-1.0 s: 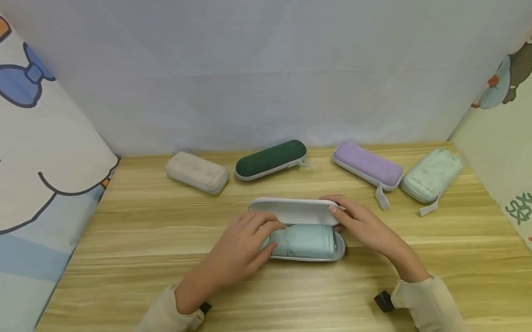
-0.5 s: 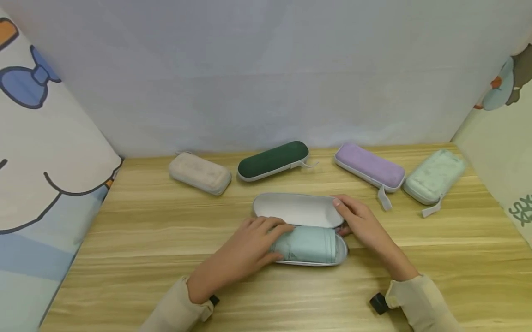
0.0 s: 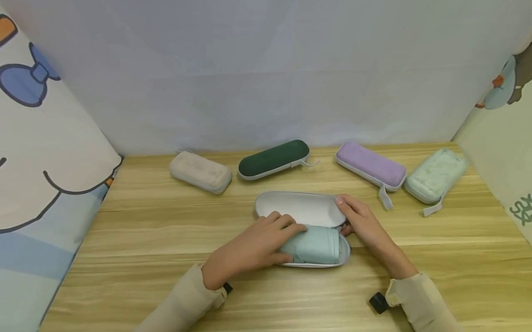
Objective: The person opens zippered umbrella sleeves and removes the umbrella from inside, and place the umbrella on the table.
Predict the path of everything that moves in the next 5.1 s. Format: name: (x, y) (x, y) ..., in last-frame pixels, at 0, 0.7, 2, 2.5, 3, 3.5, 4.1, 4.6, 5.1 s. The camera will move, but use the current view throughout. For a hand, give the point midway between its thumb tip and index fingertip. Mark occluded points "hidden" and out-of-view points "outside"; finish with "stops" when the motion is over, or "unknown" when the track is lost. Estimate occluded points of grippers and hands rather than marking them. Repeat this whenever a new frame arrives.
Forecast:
pale pink umbrella case with white lining: (302, 228) (302, 228) (301, 226) (300, 226) (299, 226) (299, 225) (299, 226) (298, 227) (283, 235)
folded mint-blue umbrella: (298, 245) (299, 245) (294, 239) (253, 232) (200, 220) (136, 207) (106, 217) (107, 223) (108, 225)
left hand: (295, 240) (293, 238) (286, 230) (246, 226) (195, 216) (142, 206) (112, 213) (112, 218) (119, 215)
right hand: (326, 201) (328, 201) (327, 201) (327, 201) (327, 200) (326, 200) (326, 199) (325, 200) (307, 203)

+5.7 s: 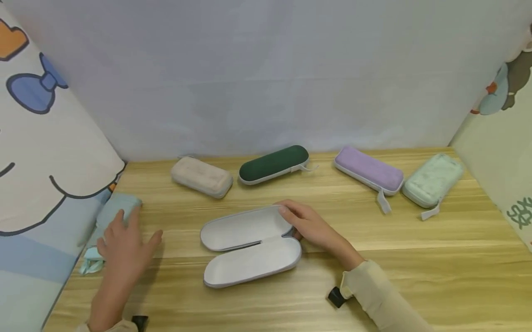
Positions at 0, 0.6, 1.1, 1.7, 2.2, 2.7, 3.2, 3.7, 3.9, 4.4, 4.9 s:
pale pink umbrella case with white lining: (251, 245) (222, 251) (208, 253) (167, 250) (156, 238) (145, 234) (147, 231) (147, 230) (151, 227) (161, 217) (167, 199)
folded mint-blue umbrella: (111, 229) (111, 229) (111, 229) (111, 229) (111, 229) (111, 229) (104, 224) (103, 224) (105, 221) (114, 207) (118, 197)
beige zippered umbrella case: (202, 177) (202, 177) (202, 177) (202, 177) (202, 177) (202, 177) (200, 177) (206, 186) (217, 194) (242, 231) (255, 257)
left hand: (155, 215) (192, 223) (177, 229) (132, 234) (120, 243) (113, 246) (113, 239) (127, 234) (130, 230) (137, 217) (140, 207)
right hand: (272, 205) (244, 204) (232, 202) (211, 180) (203, 176) (199, 177) (200, 176) (211, 185) (224, 193) (248, 225) (259, 253)

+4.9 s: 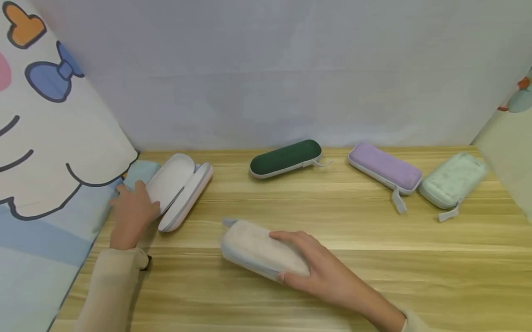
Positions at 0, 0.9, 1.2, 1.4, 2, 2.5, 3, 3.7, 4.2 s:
beige zippered umbrella case: (266, 253) (280, 258) (288, 258) (289, 262) stops
left hand: (152, 198) (150, 192) (147, 197) (151, 191) (207, 223) (244, 248) (253, 232) (256, 233) (252, 241)
right hand: (270, 248) (284, 257) (290, 258) stops

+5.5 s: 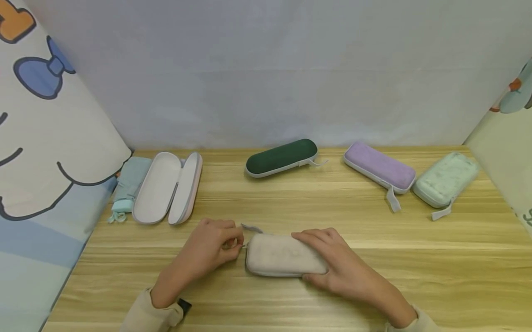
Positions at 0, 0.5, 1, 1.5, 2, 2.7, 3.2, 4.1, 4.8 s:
beige zippered umbrella case: (288, 255) (290, 245) (294, 237) (299, 231) (296, 229) (296, 232) (297, 234) (297, 240) (299, 243)
left hand: (238, 242) (241, 243) (247, 238) (256, 233) (260, 233) (260, 233) (259, 234) (266, 244) (271, 258)
right hand: (292, 250) (295, 242) (300, 236) (303, 230) (299, 228) (288, 221) (287, 222) (289, 222) (293, 224)

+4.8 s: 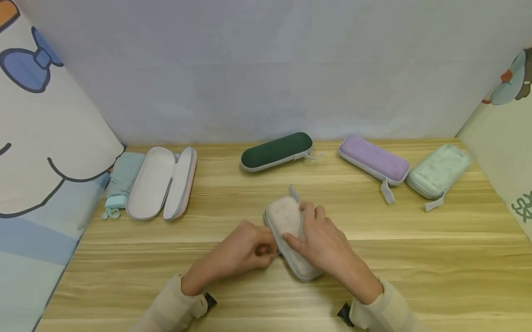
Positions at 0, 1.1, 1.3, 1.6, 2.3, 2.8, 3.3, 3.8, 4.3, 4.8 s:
beige zippered umbrella case: (294, 237) (297, 238) (298, 238) (300, 237) (303, 240) (304, 241) (304, 240) (305, 238) (305, 234) (305, 232)
left hand: (267, 251) (274, 273) (271, 268) (263, 260) (252, 240) stops
right hand: (289, 217) (293, 214) (294, 212) (296, 208) (283, 233) (283, 244) (282, 242) (282, 237) (283, 227) (283, 223)

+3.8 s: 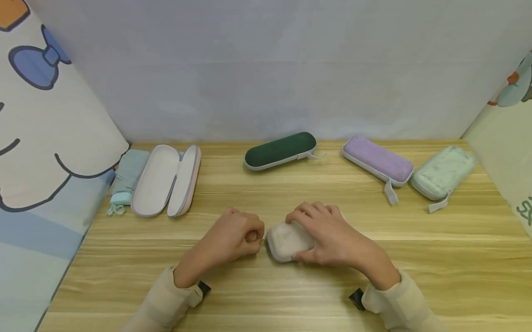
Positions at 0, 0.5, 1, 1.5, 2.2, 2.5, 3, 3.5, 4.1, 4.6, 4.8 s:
beige zippered umbrella case: (308, 237) (308, 234) (308, 232) (306, 229) (298, 229) stops
left hand: (253, 238) (254, 238) (255, 238) (254, 229) (251, 219) (253, 221) (258, 226) (267, 229) (278, 237) (283, 244) (288, 248)
right hand: (285, 236) (286, 226) (286, 222) (288, 219) (292, 218) (291, 217) (292, 216) stops

